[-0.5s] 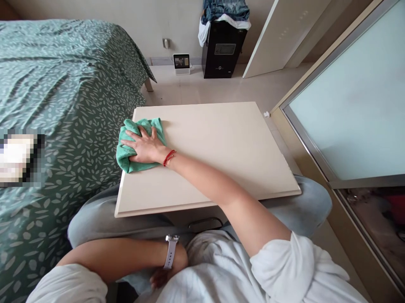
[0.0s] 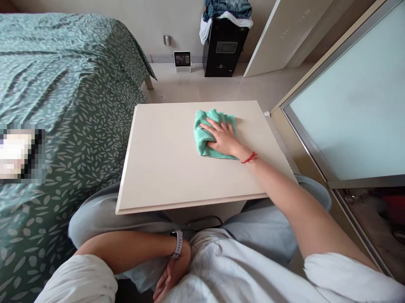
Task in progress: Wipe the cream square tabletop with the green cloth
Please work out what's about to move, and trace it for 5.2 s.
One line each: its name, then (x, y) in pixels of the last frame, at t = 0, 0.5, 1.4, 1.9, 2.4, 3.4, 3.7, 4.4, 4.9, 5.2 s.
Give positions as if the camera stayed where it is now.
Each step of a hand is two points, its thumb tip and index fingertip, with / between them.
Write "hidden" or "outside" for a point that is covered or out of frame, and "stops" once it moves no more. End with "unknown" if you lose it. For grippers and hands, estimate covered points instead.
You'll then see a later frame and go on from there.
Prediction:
green cloth: (215, 134) (254, 130) (150, 117) (225, 110) (253, 122) (163, 131) (220, 122) (212, 131) (138, 152) (166, 141)
left hand: (174, 290)/outside (169, 285)/outside (169, 282)/outside (178, 289)/(152, 301) (156, 278)/(132, 299) (153, 276)/outside (153, 278)/(131, 300) (163, 279)/outside (174, 289)/(156, 299) (170, 281)/outside
right hand: (205, 142)/(198, 125) (237, 129)/(240, 115) (132, 127)/(132, 111) (211, 108)/(212, 97) (240, 116)/(249, 108) (151, 145)/(141, 126) (208, 129)/(203, 112) (195, 131)/(201, 116) (126, 166)/(118, 149) (157, 153)/(146, 136)

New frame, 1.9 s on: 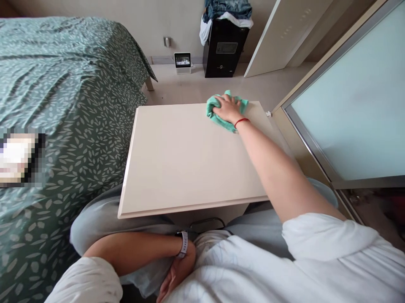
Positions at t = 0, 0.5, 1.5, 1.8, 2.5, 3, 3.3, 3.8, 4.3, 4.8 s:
green cloth: (226, 110) (255, 122) (164, 133) (221, 123) (214, 132) (140, 154) (168, 143) (262, 138) (242, 145) (155, 155)
left hand: (181, 293)/outside (158, 281)/outside (156, 280)/outside (156, 282)/outside (166, 283)/outside (177, 294)/outside (173, 286)/outside (174, 285)/outside (178, 296)/outside (171, 285)/outside
right hand: (212, 108)/(213, 97) (242, 116)/(250, 108) (153, 147)/(142, 128) (209, 130)/(204, 113) (196, 133)/(202, 117) (128, 169)/(119, 151) (159, 155)/(147, 138) (246, 134)/(248, 122) (224, 143)/(229, 129) (137, 169)/(136, 144)

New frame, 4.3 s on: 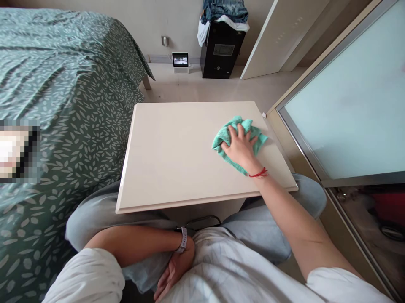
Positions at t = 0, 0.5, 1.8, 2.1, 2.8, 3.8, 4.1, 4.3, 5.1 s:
green cloth: (239, 144) (153, 152) (244, 154) (173, 164) (236, 160) (147, 183) (139, 186) (176, 178) (260, 165)
left hand: (175, 291)/outside (167, 282)/outside (169, 276)/(140, 290) (169, 283)/outside (172, 283)/outside (172, 282)/outside (172, 284)/outside (173, 284)/outside (173, 281)/outside
right hand: (221, 142)/(226, 128) (135, 166)/(135, 141) (228, 152)/(232, 137) (154, 177)/(156, 151) (221, 160)/(222, 143) (127, 205)/(127, 173) (119, 213)/(115, 182) (159, 197)/(154, 168) (242, 164)/(246, 149)

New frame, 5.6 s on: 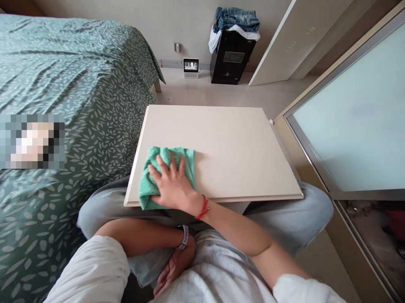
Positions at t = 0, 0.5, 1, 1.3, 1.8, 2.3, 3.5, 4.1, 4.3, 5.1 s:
green cloth: (166, 176) (156, 181) (262, 182) (282, 173) (257, 121) (165, 124) (260, 136) (149, 147) (147, 159) (273, 153)
left hand: (171, 280)/outside (173, 283)/outside (151, 231)/(138, 233) (153, 265)/(133, 291) (168, 275)/outside (162, 218)/(150, 210) (172, 282)/(153, 302) unknown
right hand: (148, 195)/(147, 165) (143, 205)/(132, 177) (249, 197)/(243, 170) (271, 174)/(267, 152) (244, 118)/(249, 108) (152, 134)/(150, 115) (242, 129)/(251, 123) (137, 160)/(134, 140) (140, 174)/(126, 161) (262, 146)/(268, 138)

